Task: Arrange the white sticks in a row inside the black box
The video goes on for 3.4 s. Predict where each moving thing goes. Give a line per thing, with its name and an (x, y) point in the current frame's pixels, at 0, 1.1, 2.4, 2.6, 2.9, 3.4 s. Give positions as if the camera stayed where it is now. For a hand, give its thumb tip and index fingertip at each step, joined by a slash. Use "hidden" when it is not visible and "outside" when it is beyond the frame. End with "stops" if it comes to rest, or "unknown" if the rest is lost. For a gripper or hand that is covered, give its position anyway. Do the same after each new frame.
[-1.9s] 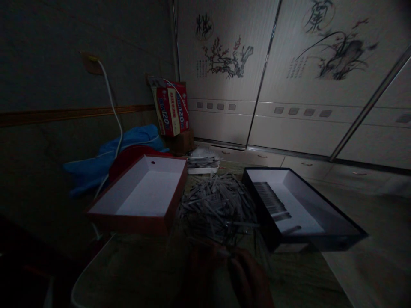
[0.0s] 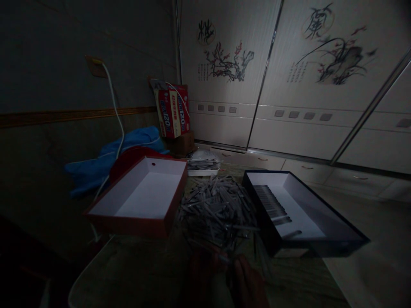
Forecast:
left hand: (216, 252)/(217, 254) (214, 254)/(214, 253) (209, 249)/(210, 250) (208, 250)/(208, 248) (210, 251)/(214, 252) unknown

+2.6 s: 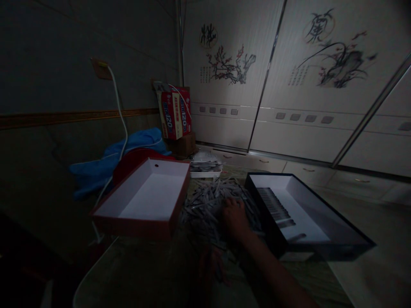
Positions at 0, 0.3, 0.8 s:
right hand: (225, 214)/(222, 214) (224, 216)/(219, 213) (253, 232)/(250, 225)

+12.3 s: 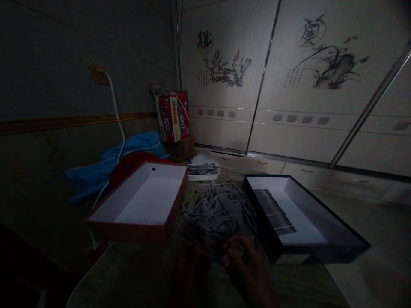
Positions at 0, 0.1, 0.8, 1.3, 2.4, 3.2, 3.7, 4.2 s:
left hand: (196, 245)/(198, 245) (201, 246)/(202, 246) (205, 251)/(208, 250) (210, 254)/(211, 255) stops
right hand: (232, 249)/(228, 244) (230, 254)/(227, 252) (224, 263)/(222, 260) (224, 261)/(223, 260) (224, 265)/(217, 263) (226, 263)/(218, 270) (227, 263)/(218, 268) (227, 264)/(220, 266)

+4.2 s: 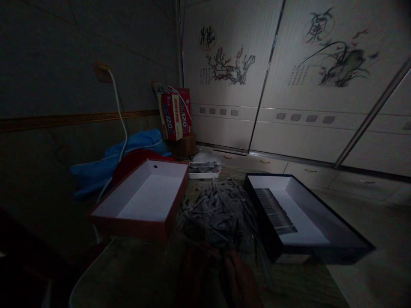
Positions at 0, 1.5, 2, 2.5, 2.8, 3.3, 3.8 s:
thin white stick: (212, 251) (211, 251) (209, 251) (199, 252) hidden hidden hidden
thin white stick: hidden hidden hidden hidden hidden (230, 227) (227, 246)
left hand: (208, 250)/(209, 250) (209, 253)/(211, 253) (206, 253)/(207, 250) (197, 251)/(199, 247) (201, 252)/(204, 252) (207, 260)/(208, 255) (209, 262)/(212, 256)
right hand: (227, 262)/(220, 264) (226, 261)/(216, 263) (227, 258)/(220, 267) (226, 227)/(222, 228) (225, 223)/(221, 224) (235, 225)/(231, 220) unknown

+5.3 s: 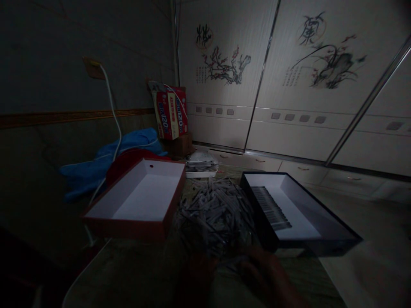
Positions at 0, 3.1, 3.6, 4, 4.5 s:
left hand: (215, 273)/(220, 265) (181, 258)/(180, 248) (190, 268)/(187, 247) (215, 284)/(215, 248) (199, 280)/(203, 268)

